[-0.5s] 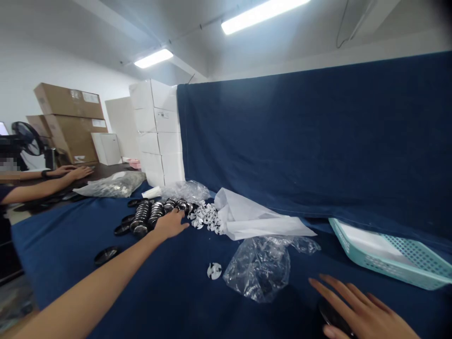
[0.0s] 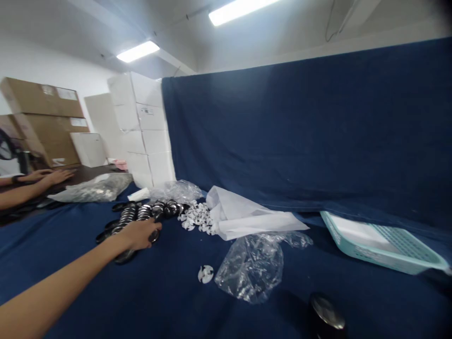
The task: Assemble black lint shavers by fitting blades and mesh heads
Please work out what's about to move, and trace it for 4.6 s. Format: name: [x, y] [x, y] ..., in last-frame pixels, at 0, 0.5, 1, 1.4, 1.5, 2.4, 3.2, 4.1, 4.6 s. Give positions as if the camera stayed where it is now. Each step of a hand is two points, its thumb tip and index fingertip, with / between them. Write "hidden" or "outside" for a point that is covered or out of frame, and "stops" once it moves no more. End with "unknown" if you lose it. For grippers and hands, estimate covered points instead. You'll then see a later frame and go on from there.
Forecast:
round metal mesh head: [153, 234] outside outside outside outside outside outside outside outside
left hand: [161, 232]/[161, 226] outside/[343, 334] outside outside outside outside outside outside outside

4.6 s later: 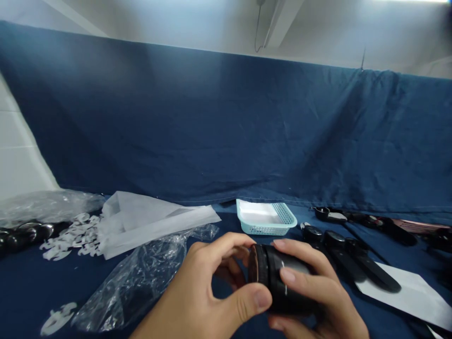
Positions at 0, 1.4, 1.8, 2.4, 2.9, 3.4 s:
black lint shaver: [291, 285] [288, 289] [289, 290] [293, 284] [301, 281] [306, 287]
round metal mesh head: [258, 267] [261, 265] [264, 260] [263, 261] [270, 261] [268, 268]
left hand: [270, 295]/[266, 254] [262, 299]/[289, 255] [281, 316]/[279, 257] [266, 296]/[247, 224] [261, 264]/[248, 227] [287, 281]/[269, 245]
right hand: [279, 309]/[285, 278] [283, 250]/[265, 237] [286, 259]/[274, 239] [281, 269]/[274, 240] [286, 277]/[280, 238] [290, 302]/[278, 253]

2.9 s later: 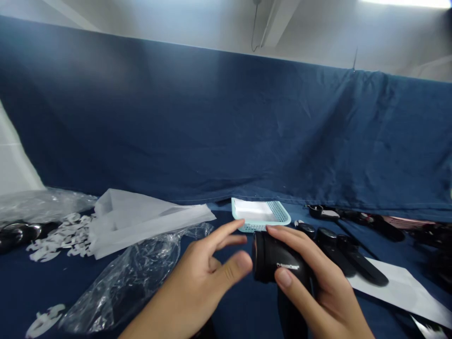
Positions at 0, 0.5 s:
left hand: [250, 260]/[239, 224] [273, 276]/[260, 242]
right hand: [275, 272]/[269, 235] [276, 297]/[266, 249]

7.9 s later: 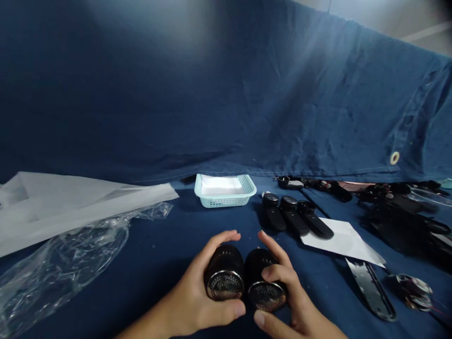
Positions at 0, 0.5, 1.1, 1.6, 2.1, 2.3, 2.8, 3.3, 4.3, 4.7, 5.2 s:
black lint shaver: [225, 273] [226, 279] [221, 277] [221, 286] [212, 284] [210, 284] [209, 286] [207, 286] [214, 283] [211, 287] [211, 286]
black lint shaver: [265, 277] [266, 281] [257, 283] [254, 280] [246, 280] [243, 282] [242, 286] [240, 286] [243, 278] [244, 284] [244, 287]
round metal mesh head: [267, 294] [269, 301] [256, 250] [266, 247] [265, 258] [263, 264] [263, 266] [261, 264] [264, 262] [267, 262] [265, 265]
left hand: [243, 312]/[237, 238] outside/[237, 243] [237, 263]/[234, 252] [228, 271]/[240, 278] [208, 266]/[246, 282] [201, 261]/[248, 284] [204, 252]/[247, 284] [196, 249]/[247, 283] [211, 249]/[248, 272] [215, 255]/[242, 256] [219, 258]/[247, 271]
right hand: [262, 316]/[261, 280] [260, 306]/[269, 267] [253, 264]/[256, 237] [257, 265]/[249, 249] [248, 277]/[242, 259] [245, 276]/[241, 275] [245, 284]/[241, 271] [242, 281]/[239, 271] [247, 270]/[257, 250] [249, 279]/[259, 245] [249, 284]/[256, 241]

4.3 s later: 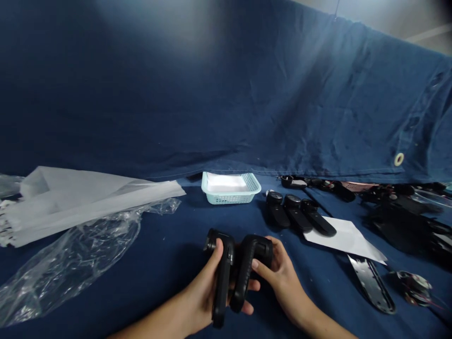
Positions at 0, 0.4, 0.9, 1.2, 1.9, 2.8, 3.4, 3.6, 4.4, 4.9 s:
black lint shaver: [222, 270] [220, 273] [221, 272] [225, 265] [229, 260] [233, 273] [233, 280] [232, 276] [231, 279] [232, 289]
black lint shaver: [249, 266] [251, 272] [251, 275] [260, 263] [276, 262] [267, 280] [265, 287] [263, 285] [262, 291] [260, 293]
round metal mesh head: [270, 252] [272, 252] [270, 256] [282, 246] [280, 232] [266, 253] [263, 260] [258, 254] [258, 254] [254, 252]
left hand: [220, 239]/[254, 262] [224, 245]/[248, 248] [227, 247]/[253, 260] [237, 249]/[239, 240] [238, 256]/[239, 240] [243, 264]/[237, 237] [243, 270]/[237, 236] [239, 261]/[236, 236] [241, 258]/[240, 239] [239, 275]/[237, 233]
right hand: [254, 259]/[263, 242] [256, 267]/[265, 237] [256, 272]/[262, 234] [268, 251]/[278, 225] [272, 243]/[277, 224] [260, 268]/[265, 235] [257, 279]/[260, 243] [255, 273]/[257, 238] [250, 270]/[248, 247] [244, 261]/[244, 247]

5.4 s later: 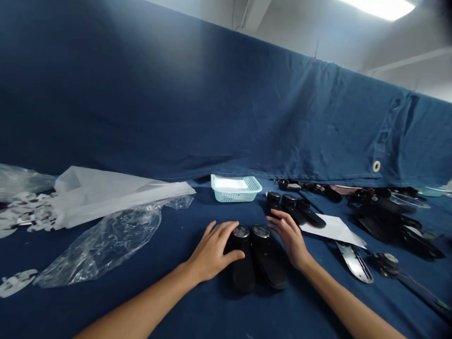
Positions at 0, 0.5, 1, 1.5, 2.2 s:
black lint shaver: [242, 258] [242, 258] [235, 259] [238, 266] [239, 264]
left hand: [245, 256]/[241, 225] [236, 247]/[236, 221] [231, 250]/[231, 218] [243, 263]/[237, 230] [243, 265]/[240, 231]
right hand: [282, 220]/[274, 212] [268, 231]/[265, 224] [266, 239]/[266, 219] [261, 251]/[259, 224] [265, 249]/[261, 226]

